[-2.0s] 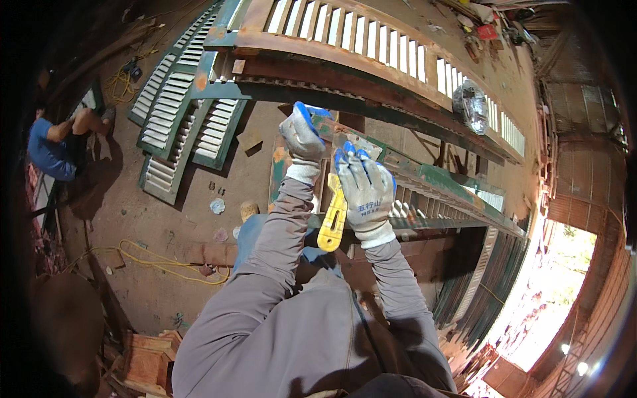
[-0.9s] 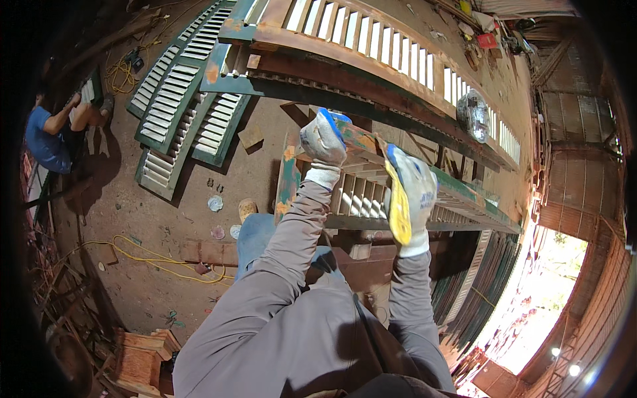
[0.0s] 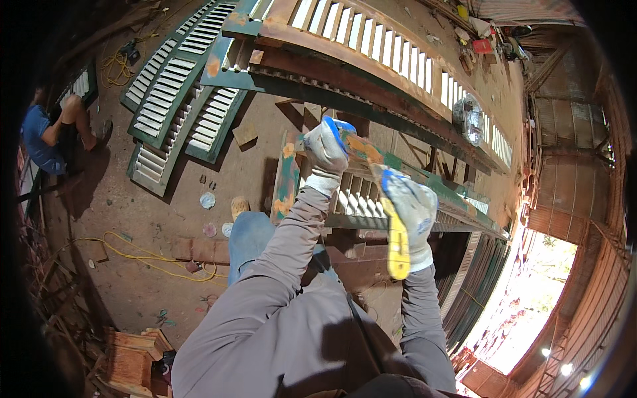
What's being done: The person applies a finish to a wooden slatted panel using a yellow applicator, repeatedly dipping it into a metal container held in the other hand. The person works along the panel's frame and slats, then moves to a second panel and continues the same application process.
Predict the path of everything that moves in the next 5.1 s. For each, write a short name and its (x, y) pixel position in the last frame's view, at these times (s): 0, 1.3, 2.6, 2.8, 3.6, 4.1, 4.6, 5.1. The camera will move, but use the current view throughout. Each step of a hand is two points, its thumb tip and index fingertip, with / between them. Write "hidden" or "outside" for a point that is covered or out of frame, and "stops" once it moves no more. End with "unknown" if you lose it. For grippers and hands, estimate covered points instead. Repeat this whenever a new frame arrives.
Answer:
yellow-handled putty knife: (392, 221) (391, 213) (447, 257) (452, 253) (450, 255) (424, 269) (420, 270) (415, 270)
wooden slatted shutter panel with one green side: (440, 207) (449, 223) (448, 229) (481, 258) (460, 237) (407, 227) (402, 226) (393, 228)
left hand: (327, 120)/(343, 129) (317, 121)/(334, 131) (264, 86)/(283, 84) (254, 81)/(273, 75) (206, 174)/(206, 158) (206, 218)/(211, 204) (215, 207)/(221, 204) (439, 193)/(440, 189)
right hand: (384, 200)/(387, 183) (383, 191)/(381, 177) (449, 250)/(448, 245) (453, 246)/(455, 243) (457, 251)/(452, 250) (432, 261)/(427, 257) (427, 262)/(422, 256) (423, 264)/(417, 257)

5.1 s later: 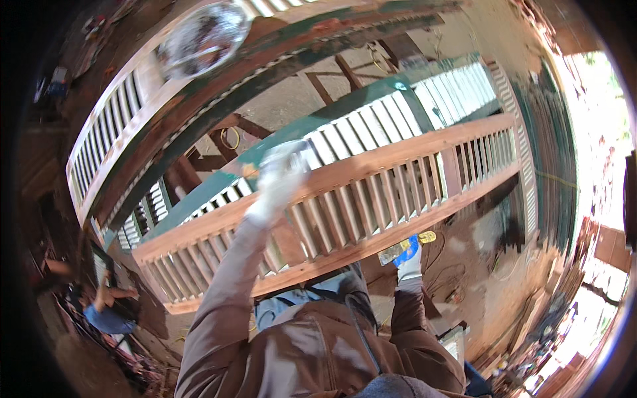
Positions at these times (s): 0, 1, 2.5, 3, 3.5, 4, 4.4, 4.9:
yellow-handled putty knife: (406, 247) (393, 211) (293, 20) (353, 60) (480, 131) (452, 52) (329, 91) (174, 299)
wooden slatted shutter panel with one green side: (333, 214) (402, 134) (282, 184) (266, 191) stops
round metal bowl of filler: (202, 40) (202, 40) (202, 40) (199, 42) (160, 166) (167, 305) (189, 351) (185, 314)
left hand: (301, 155)/(302, 145) (389, 104)/(366, 102) (222, 270)/(216, 264) (195, 61)/(201, 66) (149, 110)/(165, 96) (191, 332)/(193, 318) (223, 360)/(223, 353) (217, 316)/(198, 312)
right hand: (414, 232)/(404, 224) (396, 199)/(385, 198) (288, 25)/(290, 18) (350, 42)/(330, 33) (485, 116)/(473, 115) (453, 42)/(445, 30) (304, 91)/(293, 72) (182, 311)/(176, 302)

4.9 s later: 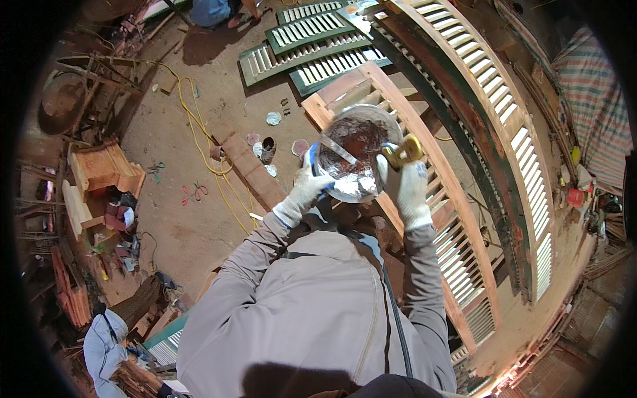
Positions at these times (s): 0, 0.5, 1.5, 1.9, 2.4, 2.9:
yellow-handled putty knife: (398, 156) (371, 146) (335, 137) (345, 127) (351, 129) (343, 123)
round metal bowl of filler: (358, 152) (333, 146) (238, 164) (250, 161) stops
left hand: (333, 179)/(318, 146) (311, 167)/(305, 137) (226, 197)/(230, 194) (235, 194)/(237, 193) stops
right hand: (379, 160)/(388, 154) (366, 139)/(364, 136) (335, 129)/(327, 119) (343, 120)/(336, 112) (347, 121)/(339, 112) (339, 117)/(331, 109)

